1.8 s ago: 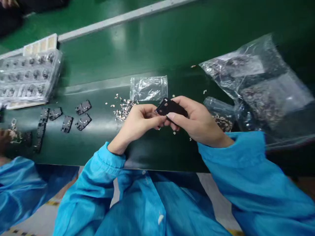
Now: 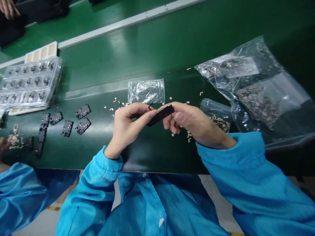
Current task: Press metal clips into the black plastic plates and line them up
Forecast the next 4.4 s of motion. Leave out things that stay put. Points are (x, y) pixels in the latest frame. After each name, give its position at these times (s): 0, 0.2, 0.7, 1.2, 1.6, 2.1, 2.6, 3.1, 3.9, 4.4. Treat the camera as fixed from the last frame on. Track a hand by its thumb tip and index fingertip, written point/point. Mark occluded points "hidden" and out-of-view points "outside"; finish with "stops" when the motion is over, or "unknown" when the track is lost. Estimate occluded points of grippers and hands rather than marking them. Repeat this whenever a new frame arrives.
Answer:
black plastic plate: (160, 115) (162, 117) (160, 120) (169, 124) (172, 124) (171, 124) (169, 124) (169, 124) (171, 121) (177, 125)
small thin metal clip: (165, 121) (166, 122) (167, 122) (174, 124) (174, 126) (174, 127) (172, 127) (172, 126) (176, 123) (179, 129)
left hand: (160, 111)/(155, 115) (161, 112)/(156, 114) (161, 111)/(154, 116) (160, 127)/(166, 125) (159, 137)/(168, 134) (160, 141)/(168, 137) (162, 141)/(166, 132) (161, 140)/(166, 132) (167, 142)/(171, 130) (167, 142)/(170, 132)
right hand: (171, 112)/(162, 121) (160, 115)/(165, 125) (162, 130)/(158, 107) (174, 130)/(164, 104) (174, 132)/(167, 109) (174, 134)/(167, 110) (172, 134)/(166, 107) (172, 134)/(166, 107) (175, 130)/(171, 102) (178, 138)/(177, 107)

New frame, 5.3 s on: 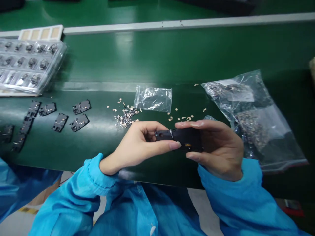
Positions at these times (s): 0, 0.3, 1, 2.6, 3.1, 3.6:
black plastic plate: (179, 140) (177, 142) (74, 129) (79, 124) stops
black plastic plate: hidden hidden hidden outside outside (262, 137)
left hand: (187, 146)/(171, 142) (185, 142)/(171, 150) (67, 126)/(72, 134) (160, 134)/(152, 142) (160, 135)/(152, 141) (159, 135)/(151, 139)
right hand: (182, 154)/(193, 126) (181, 153)/(189, 127) (183, 141)/(182, 124) outside unknown

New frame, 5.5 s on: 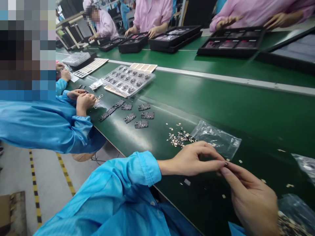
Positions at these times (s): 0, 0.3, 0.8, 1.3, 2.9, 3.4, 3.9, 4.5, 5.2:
small thin metal clip: (226, 164) (221, 165) (225, 164) (225, 168) (236, 167) (229, 170) (232, 170) (237, 169) (243, 173)
left hand: (227, 168)/(224, 166) (222, 164)/(218, 163) (225, 165)/(223, 161) (219, 166)/(222, 167) (232, 170)/(234, 169) (222, 178)/(230, 172) (231, 177)/(230, 175) (230, 173)/(242, 175) (231, 172)/(241, 175)
right hand: (217, 165)/(214, 160) (215, 167)/(213, 164) (226, 167)/(216, 165) (228, 170)/(216, 166) (241, 171)/(228, 168) unknown

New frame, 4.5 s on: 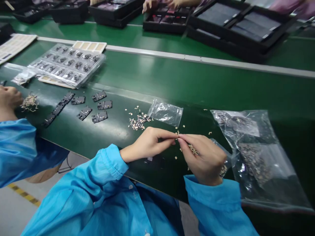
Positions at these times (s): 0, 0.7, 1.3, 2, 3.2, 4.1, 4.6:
black plastic plate: (155, 160) (155, 160) (155, 160) (155, 160) (176, 140) (178, 144) (178, 144)
small thin metal clip: (178, 136) (182, 138) (179, 139) (174, 128) (168, 124) (172, 143) (173, 143)
left hand: (174, 141)/(182, 139) (175, 140)/(181, 139) (173, 141)/(183, 143) (167, 129)/(173, 129) (169, 126)/(166, 127) (172, 143)/(168, 145) (173, 144)/(169, 146)
right hand: (179, 137)/(176, 138) (189, 137)/(181, 140) (182, 137)/(176, 140) (203, 139)/(194, 139) (176, 142)/(180, 137) (177, 140)/(176, 147) (176, 140)/(176, 148)

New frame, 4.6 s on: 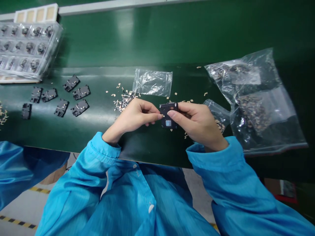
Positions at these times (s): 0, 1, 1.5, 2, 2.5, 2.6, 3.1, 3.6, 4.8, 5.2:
black plastic plate: (169, 115) (170, 114) (171, 113) (175, 115) (172, 115) (171, 115) (172, 115) (174, 115) (176, 117) (177, 118)
small thin metal clip: (163, 116) (164, 113) (166, 114) (166, 115) (179, 118) (178, 119) (180, 117) (179, 119) (180, 121) (181, 123)
left hand: (164, 117)/(160, 121) (165, 114)/(160, 118) (167, 116)/(163, 119) (162, 111)/(171, 97) (171, 115)/(164, 110) (171, 115)/(164, 111) (163, 114)/(170, 112) (165, 126)/(170, 120) (168, 131)/(171, 128) (166, 134)/(172, 128)
right hand: (165, 111)/(167, 121) (166, 109)/(164, 117) (165, 114)/(162, 116) (168, 112)/(163, 93) (175, 126)/(164, 102) (170, 128)/(165, 103) (176, 124)/(170, 103) (176, 128)/(170, 104) (179, 130)/(170, 106) (179, 133)/(170, 109)

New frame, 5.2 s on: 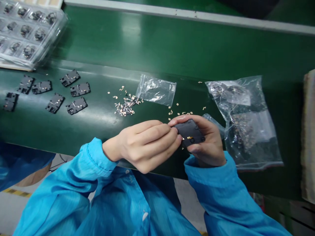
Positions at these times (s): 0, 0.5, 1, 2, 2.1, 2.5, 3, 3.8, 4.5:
black plastic plate: (187, 133) (188, 135) (185, 129) (171, 134) (170, 135) (170, 139) (172, 139) (172, 137) (85, 115)
small thin metal clip: (190, 138) (191, 140) (193, 134) (175, 139) (174, 140) (175, 144) (179, 143) (180, 141) hidden
left hand: (172, 146)/(178, 141) (174, 148)/(177, 145) (174, 140)/(179, 115) (173, 137)/(165, 140) (173, 139)/(164, 142) (176, 144)/(165, 145) (177, 145)/(167, 146) (184, 131)/(167, 146) (83, 116)/(82, 110)
right hand: (188, 148)/(178, 122) (188, 151)/(179, 124) (189, 142)/(186, 116) (162, 145)/(165, 124) (162, 147)/(163, 126) (164, 152)/(163, 131) (168, 152)/(166, 130) (171, 150)/(167, 128) (166, 139)/(163, 120)

